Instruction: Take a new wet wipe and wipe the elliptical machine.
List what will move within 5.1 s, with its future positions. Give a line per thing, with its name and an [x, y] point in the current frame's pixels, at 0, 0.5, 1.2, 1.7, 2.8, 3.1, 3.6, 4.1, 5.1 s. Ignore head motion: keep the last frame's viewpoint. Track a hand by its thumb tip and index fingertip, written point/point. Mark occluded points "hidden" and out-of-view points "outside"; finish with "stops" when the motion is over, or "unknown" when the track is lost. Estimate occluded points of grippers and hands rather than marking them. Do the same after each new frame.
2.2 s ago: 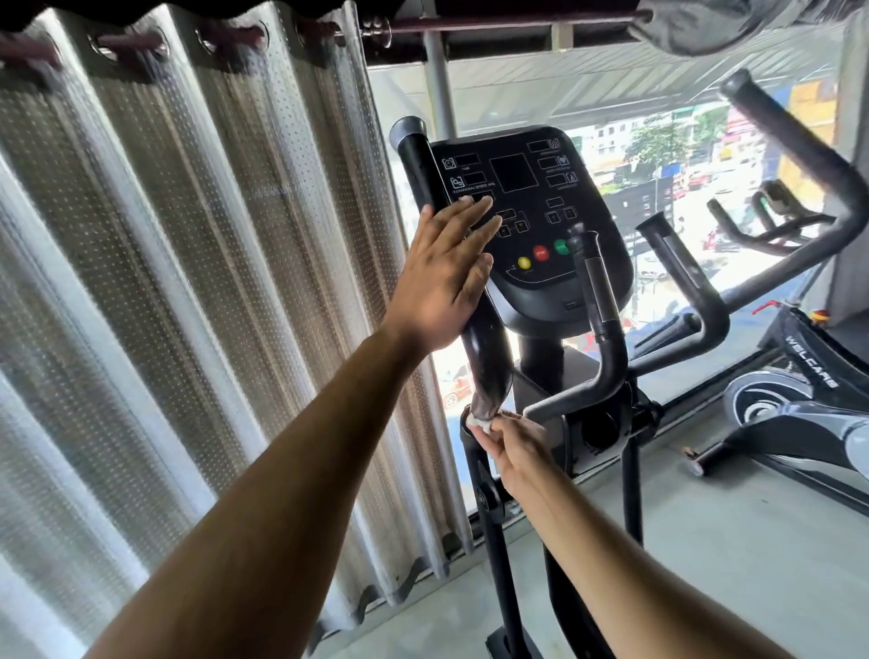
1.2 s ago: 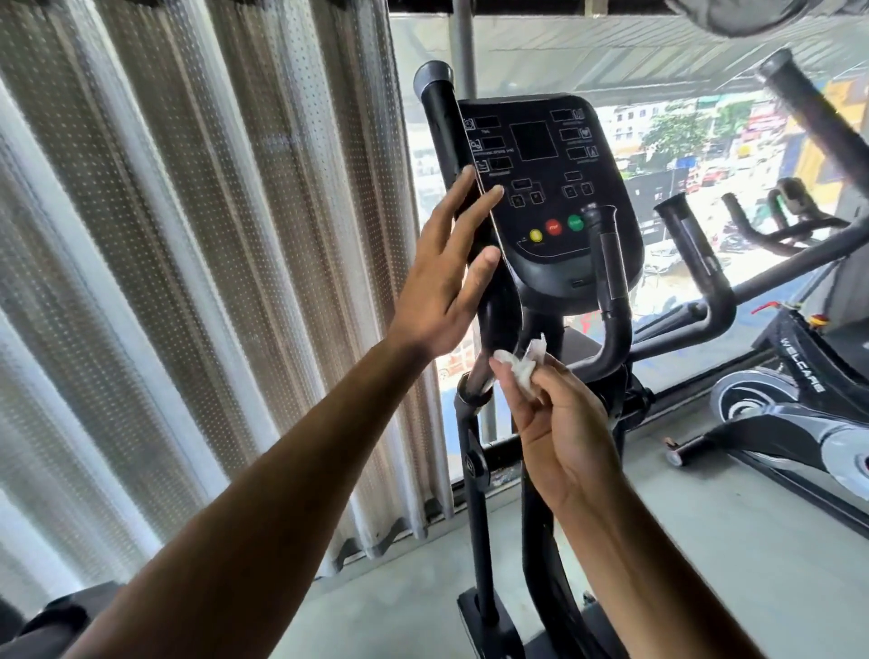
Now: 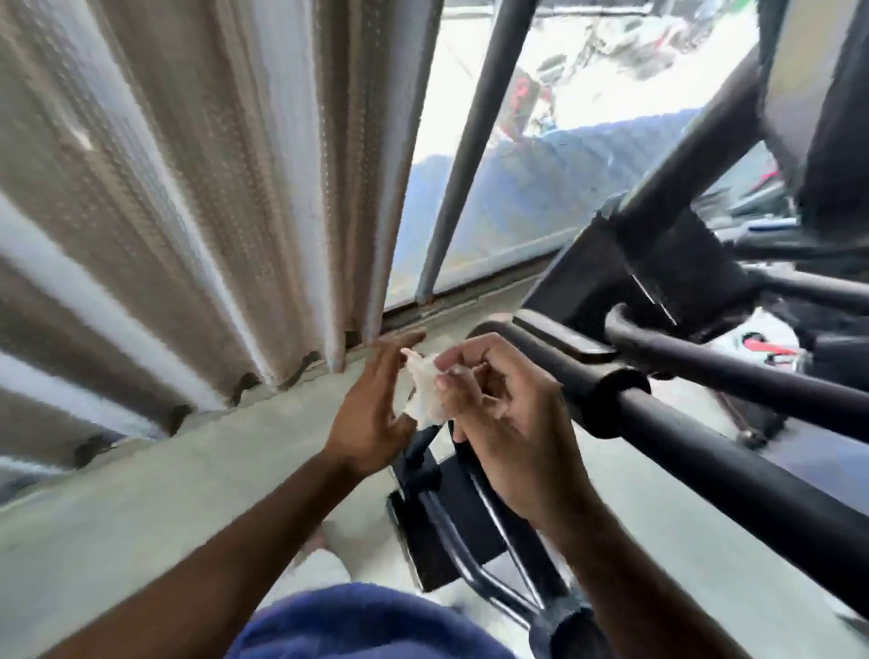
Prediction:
white wet wipe: [426, 389] [472, 397] [677, 472] [654, 383] outside [843, 505] [736, 448] [662, 409] hidden
left hand: [427, 392]/[424, 337] [551, 366]/[589, 320] [555, 358]/[658, 351] [554, 344]/[667, 344] [556, 392]/[716, 400] [603, 430]/[779, 471] [555, 380]/[660, 395] [525, 347]/[633, 336] [830, 638]/outside
right hand: [445, 367]/[442, 371] [491, 392]/[491, 371] [655, 494]/[717, 485] [635, 400]/[663, 403] outside [783, 544]/[853, 517] outside [699, 449]/[676, 436] unknown

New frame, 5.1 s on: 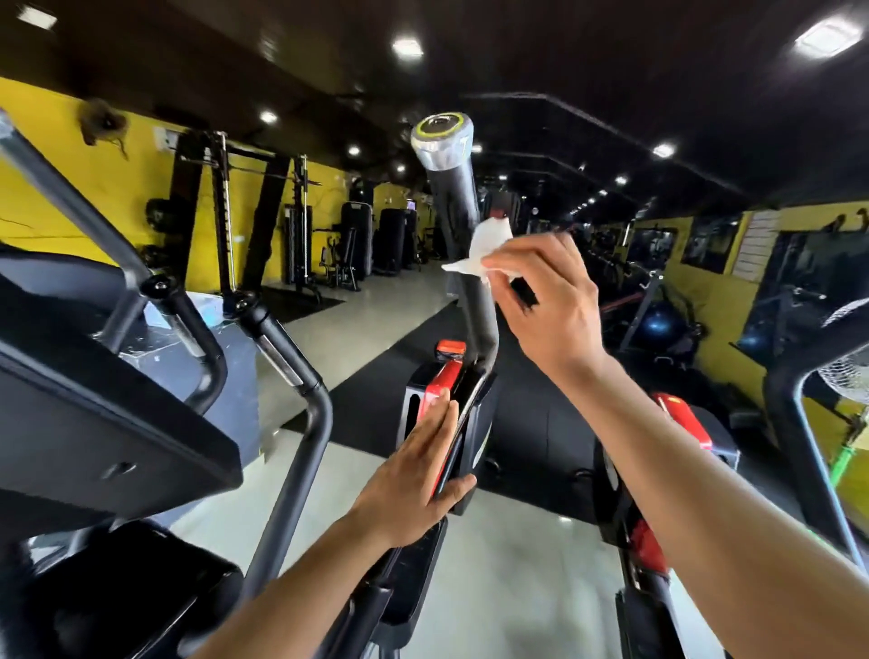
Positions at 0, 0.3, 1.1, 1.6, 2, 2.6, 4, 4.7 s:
white wet wipe: [481, 249] [438, 210] [476, 394] [479, 356] [466, 170] [497, 327] hidden hidden
left hand: [474, 472]/[451, 397] [470, 477]/[447, 401] [472, 481]/[450, 406] [469, 483]/[450, 408] [471, 486]/[447, 408] [471, 487]/[449, 410] [470, 496]/[446, 415] [463, 514]/[435, 430]
right hand: [496, 253]/[492, 251] [458, 206]/[453, 206] [477, 397]/[470, 394] [474, 359]/[467, 353] [477, 177]/[467, 182] [502, 337]/[491, 333] [483, 300]/[465, 287] [485, 362]/[457, 360]

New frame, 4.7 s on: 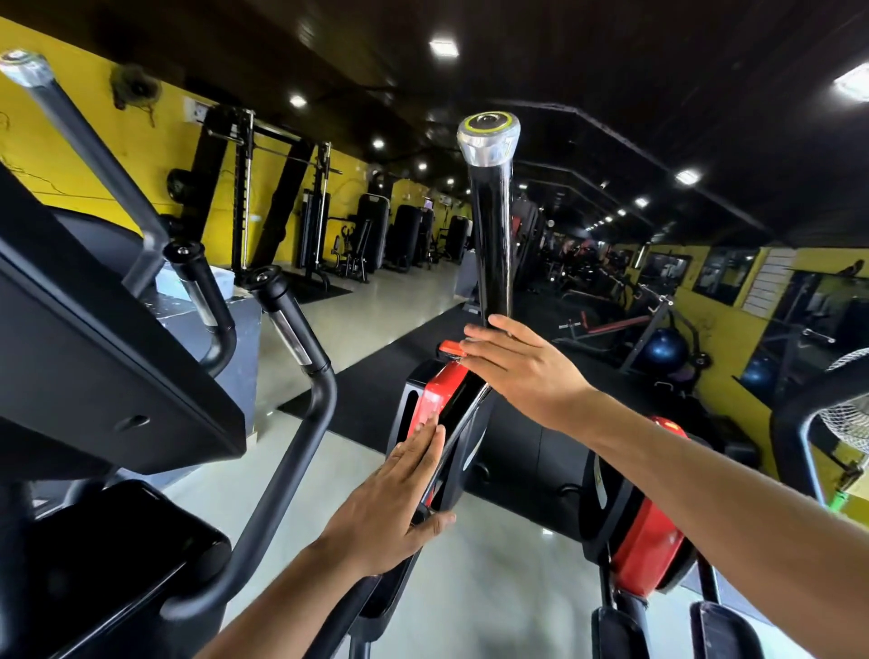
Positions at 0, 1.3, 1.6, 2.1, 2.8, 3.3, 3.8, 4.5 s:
white wet wipe: hidden [451, 399] [540, 265] [493, 288] [477, 345] [479, 420] [546, 512] [616, 567]
left hand: [458, 509]/[440, 423] [387, 559]/[368, 480] [443, 490]/[423, 414] [459, 486]/[443, 406] [459, 490]/[444, 407] [453, 490]/[442, 411] [495, 574]/[508, 515] [575, 535]/[573, 526]
right hand: [496, 362]/[468, 357] [480, 392]/[457, 374] [558, 276]/[555, 258] [503, 306]/[500, 300] [501, 349]/[487, 340] [492, 422]/[480, 416] [550, 526]/[539, 501] [631, 579]/[629, 568]

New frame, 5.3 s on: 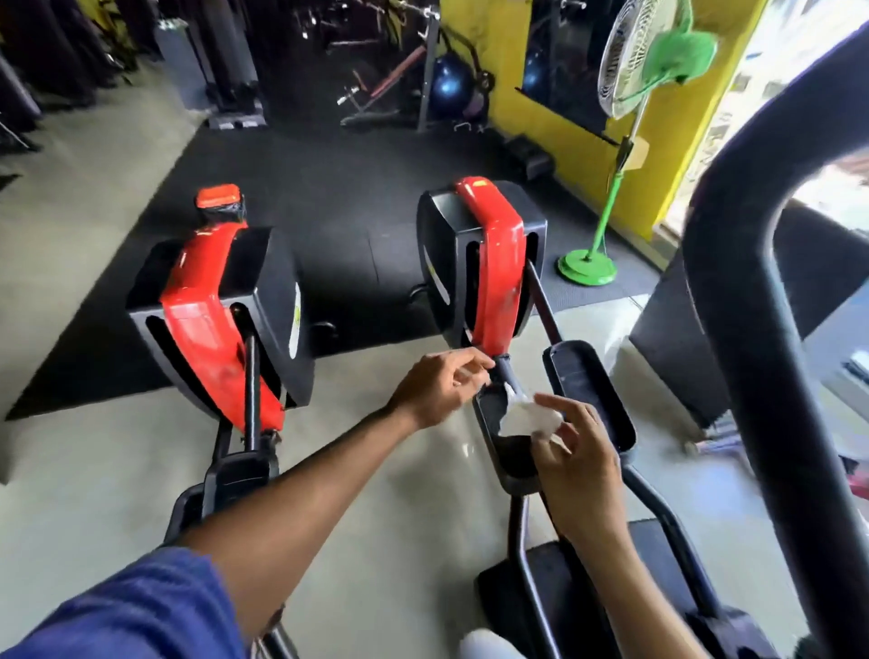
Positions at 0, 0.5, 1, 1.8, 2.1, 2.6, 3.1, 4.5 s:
white wet wipe: [527, 417] [537, 318] [601, 245] [695, 257] [736, 215] [756, 114] outside hidden
left hand: [487, 374]/[492, 367] [506, 294]/[514, 292] [579, 252]/[590, 246] [734, 265]/[755, 261] [787, 259]/[840, 244] outside outside outside
right hand: [540, 438]/[533, 401] [544, 328]/[540, 304] [616, 259]/[617, 246] [692, 279]/[702, 246] [712, 227]/[736, 215] [727, 129]/[757, 100] unknown

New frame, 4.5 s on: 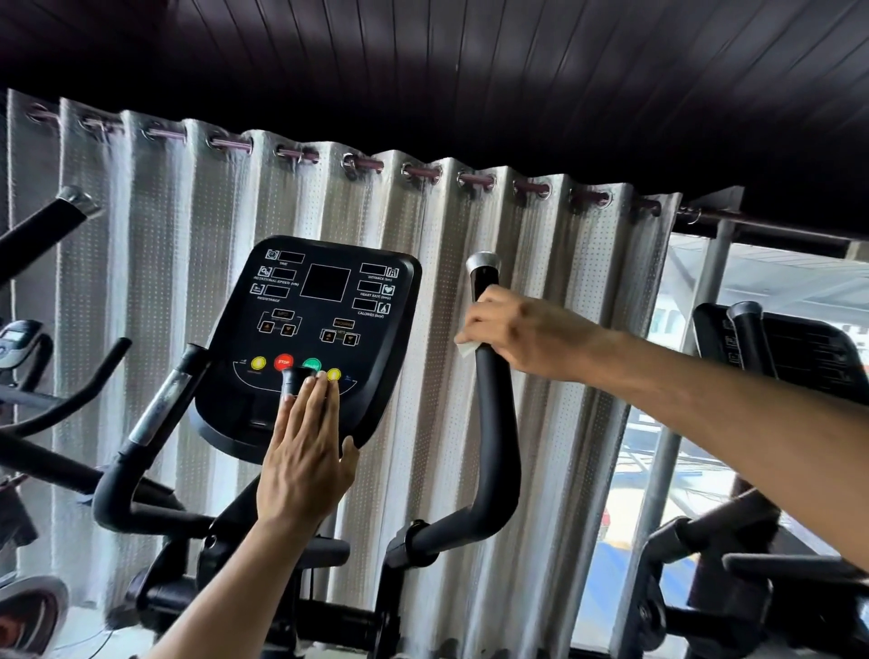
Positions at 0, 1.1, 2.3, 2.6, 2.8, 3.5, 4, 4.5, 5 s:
white wet wipe: [467, 345] [487, 332] [478, 431] [482, 404] [484, 386] [472, 258] [497, 263] [509, 293] [502, 291]
left hand: [345, 440]/[324, 384] [339, 453]/[323, 385] stops
right hand: [490, 337]/[466, 335] [513, 329]/[494, 332] [494, 432]/[489, 440] [497, 534]/[486, 542] [504, 389]/[492, 382] [488, 243]/[471, 257] [494, 259]/[490, 268] [495, 293]/[495, 286] [487, 292]/[482, 295]

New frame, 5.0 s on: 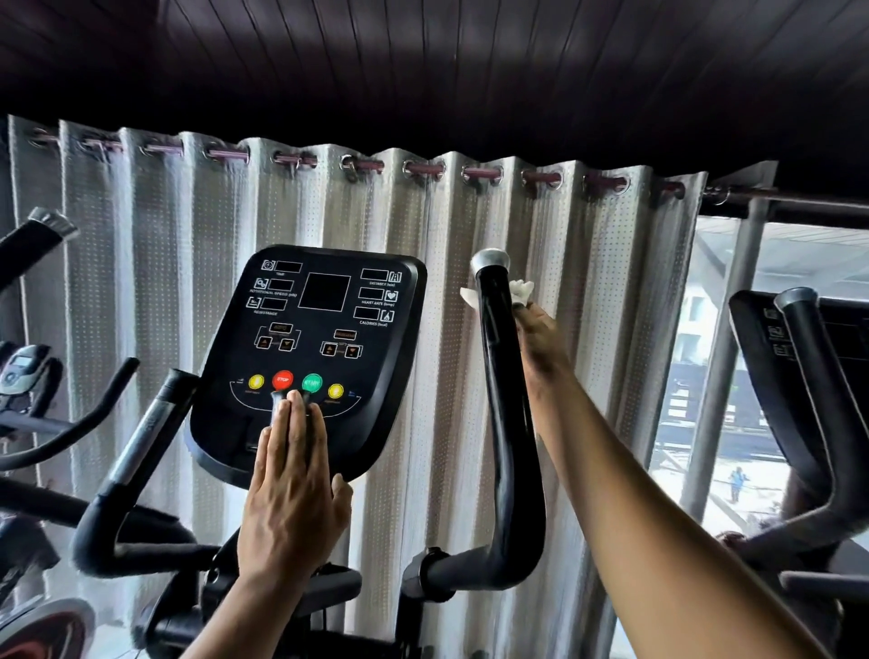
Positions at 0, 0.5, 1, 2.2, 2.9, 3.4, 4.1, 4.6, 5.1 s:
white wet wipe: [513, 292] [474, 287] [475, 297] [504, 408] [480, 253] [484, 328] [503, 425] [507, 551] [515, 488]
right hand: [497, 294]/[491, 297] [500, 291]/[473, 283] [496, 301]/[468, 291] [526, 402]/[484, 413] [501, 271]/[502, 259] [508, 315]/[489, 315] [543, 416]/[505, 399] [539, 573]/[509, 560] [532, 520]/[524, 508]

